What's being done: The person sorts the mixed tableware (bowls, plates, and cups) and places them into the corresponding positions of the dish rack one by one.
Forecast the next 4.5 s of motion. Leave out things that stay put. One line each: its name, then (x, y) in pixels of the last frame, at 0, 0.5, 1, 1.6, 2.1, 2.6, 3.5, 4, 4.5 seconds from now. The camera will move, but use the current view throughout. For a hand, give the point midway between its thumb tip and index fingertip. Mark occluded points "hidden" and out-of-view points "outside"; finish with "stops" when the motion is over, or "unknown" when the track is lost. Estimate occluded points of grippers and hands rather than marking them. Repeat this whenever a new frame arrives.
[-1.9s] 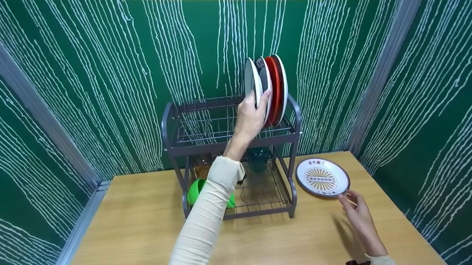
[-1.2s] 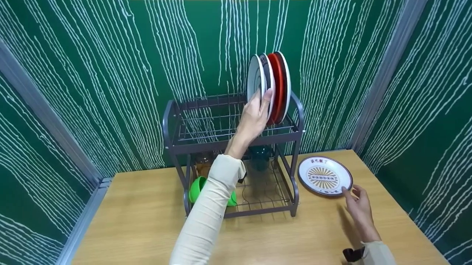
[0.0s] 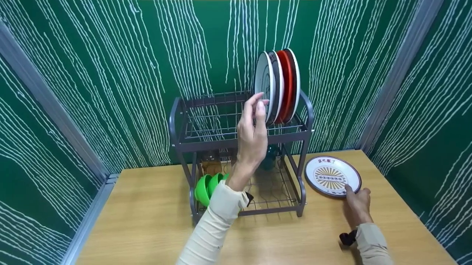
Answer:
white plate with orange sunburst pattern: (333, 177) (333, 176) (332, 175) (336, 178) (341, 185) (344, 184) (348, 188) (345, 191) (332, 196)
left hand: (272, 100) (276, 118) (281, 136) (284, 157) (284, 172) (285, 184) (308, 207) (322, 211) (339, 222)
right hand: (368, 186) (364, 189) (367, 188) (374, 183) (382, 189) (386, 187) (394, 183) (391, 183) (379, 182)

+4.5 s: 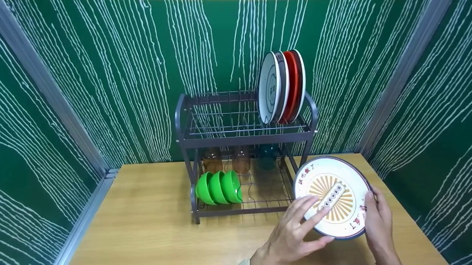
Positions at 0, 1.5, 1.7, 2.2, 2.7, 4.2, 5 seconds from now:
white plate with orange sunburst pattern: (333, 197) (314, 194) (305, 186) (284, 166) (274, 149) (270, 126) (273, 96)
left hand: (339, 222) (318, 211) (311, 204) (296, 187) (290, 172) (284, 150) (290, 113)
right hand: (378, 185) (364, 178) (353, 181) (335, 185) (326, 176) (309, 156) (307, 155)

